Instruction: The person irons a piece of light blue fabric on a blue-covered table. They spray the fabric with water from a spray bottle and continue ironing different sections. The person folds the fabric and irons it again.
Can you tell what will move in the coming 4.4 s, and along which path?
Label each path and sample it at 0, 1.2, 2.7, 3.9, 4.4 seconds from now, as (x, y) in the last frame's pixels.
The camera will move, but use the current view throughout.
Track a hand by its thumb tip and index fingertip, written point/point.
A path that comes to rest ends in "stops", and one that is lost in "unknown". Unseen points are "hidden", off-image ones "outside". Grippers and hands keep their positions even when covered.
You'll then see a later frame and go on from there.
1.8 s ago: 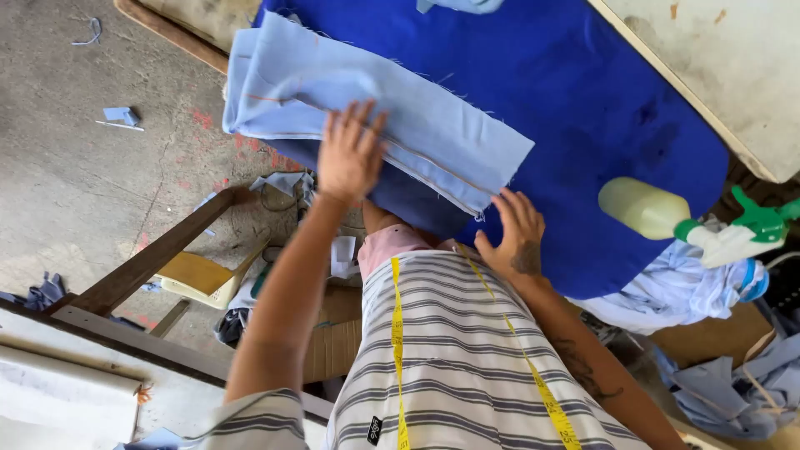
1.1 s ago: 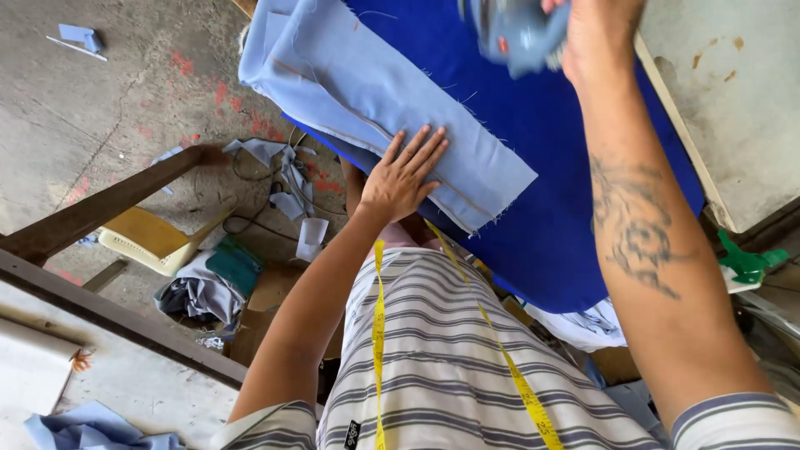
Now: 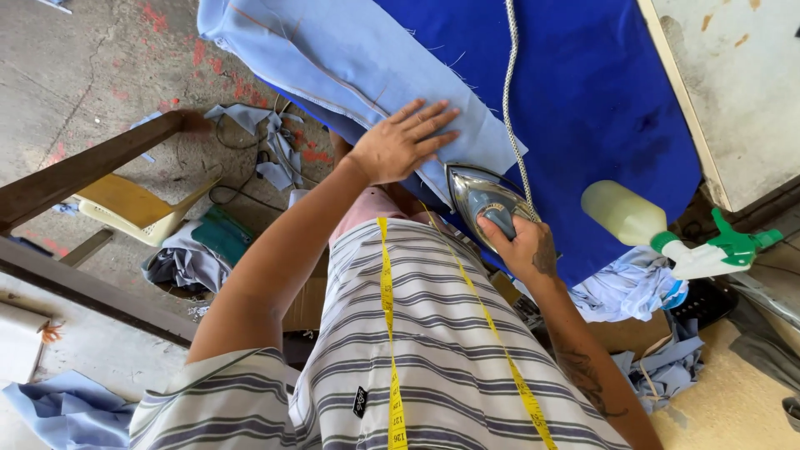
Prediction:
clothes iron: (490, 207) (455, 167) (429, 146) (418, 139) (414, 133)
light blue and navy fabric piece: (362, 81) (376, 83) (373, 86) (360, 67) (355, 63)
left hand: (441, 158)/(460, 133) (363, 107)/(387, 74) (355, 93)/(354, 92) (335, 87)/(346, 38) (343, 73)/(342, 34)
right hand: (483, 216)/(513, 245) (439, 186)/(479, 210) (410, 161)/(454, 183) (399, 152)/(432, 170) (396, 144)/(432, 168)

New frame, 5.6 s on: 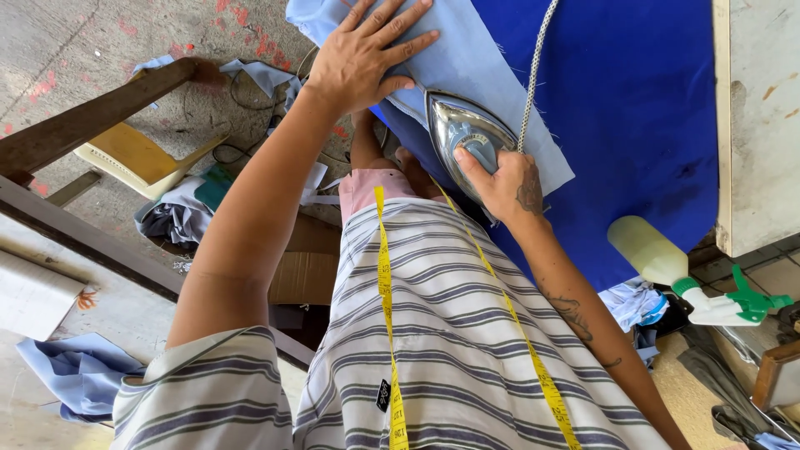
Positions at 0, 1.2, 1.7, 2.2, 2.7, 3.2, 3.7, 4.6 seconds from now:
clothes iron: (471, 138) (441, 102) (426, 83) (435, 93) (471, 149) (552, 203) (593, 165) (525, 231)
light blue and navy fabric piece: (444, 65) (430, 36) (426, 21) (424, 25) (434, 51) (427, 68) (446, 79) (443, 73)
left hand: (417, 84)/(440, 30) (375, 53)/outside (363, 50)/outside (359, 49)/outside (360, 50)/outside (396, 32)/outside (455, 90)/(474, 31) (477, 118)/(495, 61)
right hand: (458, 154)/(486, 184) (426, 114)/(463, 153) (408, 91)/(447, 134) (418, 103)/(455, 144) (460, 156)/(490, 189) (554, 214)/(573, 253) (573, 200)/(597, 226) (515, 234)/(546, 265)

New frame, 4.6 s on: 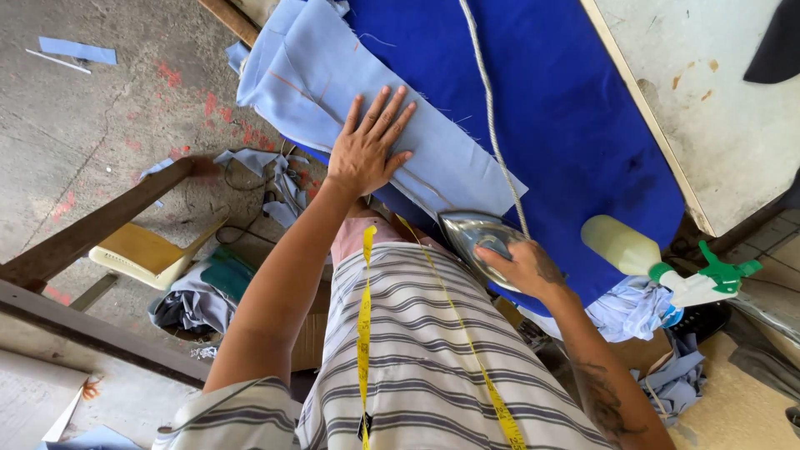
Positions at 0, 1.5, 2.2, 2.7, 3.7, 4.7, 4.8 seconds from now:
clothes iron: (488, 246) (478, 227) (465, 217) (464, 224) (558, 50) (565, 54) (565, 54)
light blue and navy fabric piece: (375, 122) (375, 125) (373, 127) (376, 132) (387, 135) (416, 110) (417, 123)
left hand: (415, 153)/(417, 104) (425, 186)/(436, 166) (411, 196)/(434, 142) (409, 197)/(423, 132) (323, 49)/(353, 19) (242, 14)/(271, 5) (262, 50)/(275, 53)
right hand: (477, 250)/(517, 275) (471, 234)/(499, 264) (455, 228)/(488, 251) (458, 237)/(481, 259) (544, 111)/(554, 101) (562, 228)/(571, 232) (551, 233)/(553, 242)

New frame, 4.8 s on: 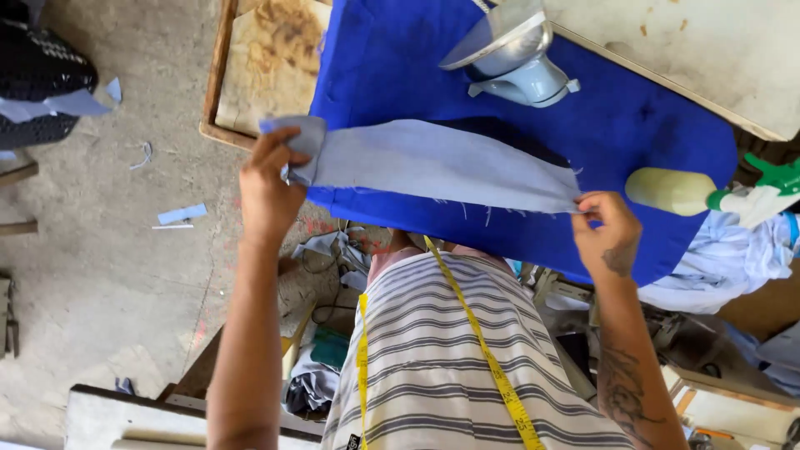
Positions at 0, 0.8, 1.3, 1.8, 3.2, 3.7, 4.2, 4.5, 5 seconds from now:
light blue and navy fabric piece: (431, 162) (450, 202) (457, 203) (456, 275) outside outside outside hidden hidden
light blue seamed fabric panel: hidden hidden hidden outside outside outside outside (501, 375) (528, 237)
left hand: (297, 166)/(305, 165) (316, 228)/(301, 214) (364, 219)/(337, 230) (429, 298)/(430, 297) outside outside outside (587, 392)/(584, 401) (418, 217)/(435, 234)
right hand: (578, 205)/(581, 212) (571, 259)/(565, 253) (571, 253)/(567, 231) (558, 237)/(535, 214) (406, 406)/(402, 403) (400, 391)/(396, 391) (447, 394)/(440, 394) (489, 309)/(478, 307) (632, 262)/(640, 234)

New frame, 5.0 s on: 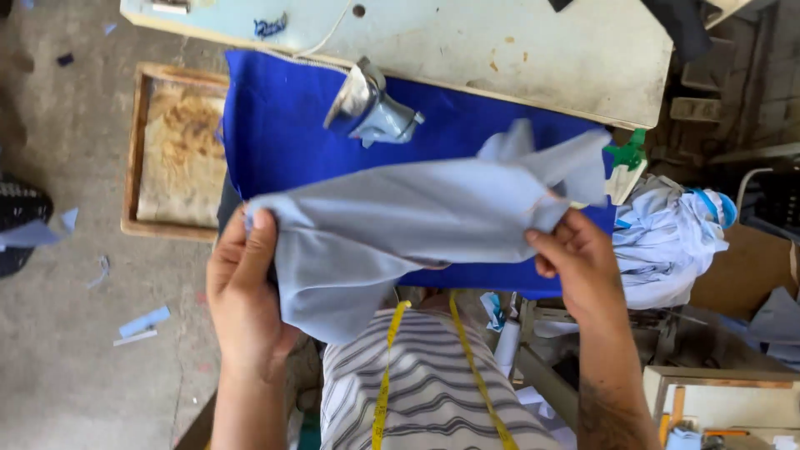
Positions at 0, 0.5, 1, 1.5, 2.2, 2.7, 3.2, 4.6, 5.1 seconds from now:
clothes iron: (371, 108) (371, 108) (371, 108) (371, 108) (371, 108) (371, 108) (350, 86) (290, 59) (290, 59)
light blue seamed fabric panel: (406, 225) (366, 202) (357, 192) (311, 237) (390, 222) (399, 228) (384, 220) (397, 186) (413, 196)
left hand: (260, 213)/(283, 227) (233, 230)/(235, 242) (225, 226)/(236, 231) (174, 250)/(183, 240) (263, 268)/(255, 259) (290, 225)/(284, 199) (296, 205)/(288, 183) (267, 200)/(256, 174) (281, 250)/(258, 227)
right hand: (530, 235)/(533, 208) (432, 239)/(437, 255) (471, 194)/(467, 205) (469, 252)/(460, 265) (489, 306)/(489, 309) (471, 221)/(476, 219) (349, 115)/(383, 96) (517, 240)/(530, 235) (510, 271)/(528, 276)

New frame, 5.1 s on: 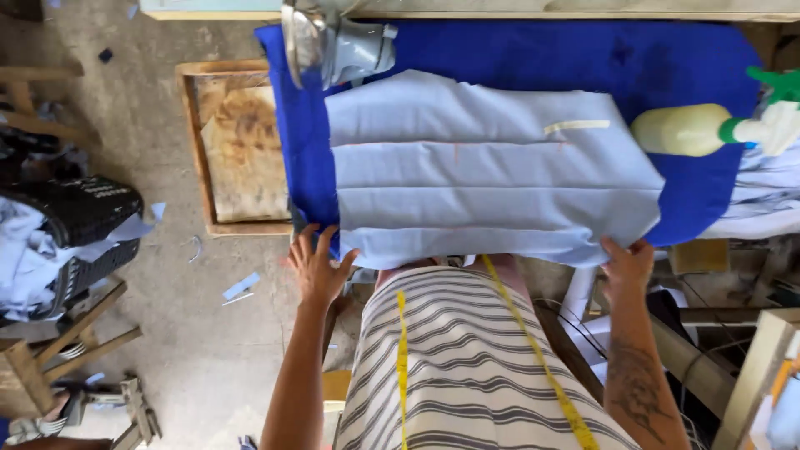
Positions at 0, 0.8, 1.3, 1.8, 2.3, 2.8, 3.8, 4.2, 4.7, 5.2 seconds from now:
light blue seamed fabric panel: (488, 175) (486, 184) (483, 176) (530, 162) (505, 162) (502, 167) (490, 171) (492, 174) (494, 171) (486, 180)
spray bottle with green nozzle: (710, 130) (710, 130) (732, 119) outside outside (684, 256) (566, 312) (529, 281) (487, 266) (448, 256)
left hand: (360, 250)/(334, 230) (354, 258)/(341, 234) (579, 123)/(590, 106) (608, 103)/(615, 76) (478, 183)/(456, 176) (574, 242)/(572, 202) (455, 238)/(455, 214) (410, 241)/(408, 218) (377, 247)/(366, 212) (374, 247)/(362, 206)
right hand: (602, 236)/(624, 238) (652, 255)/(696, 240) (703, 115)/(729, 101) (797, 153)/outside outside (680, 266)/(654, 243) (556, 288)/(547, 278) (529, 285)/(517, 278) (489, 265)/(486, 271) (448, 255)/(442, 251)

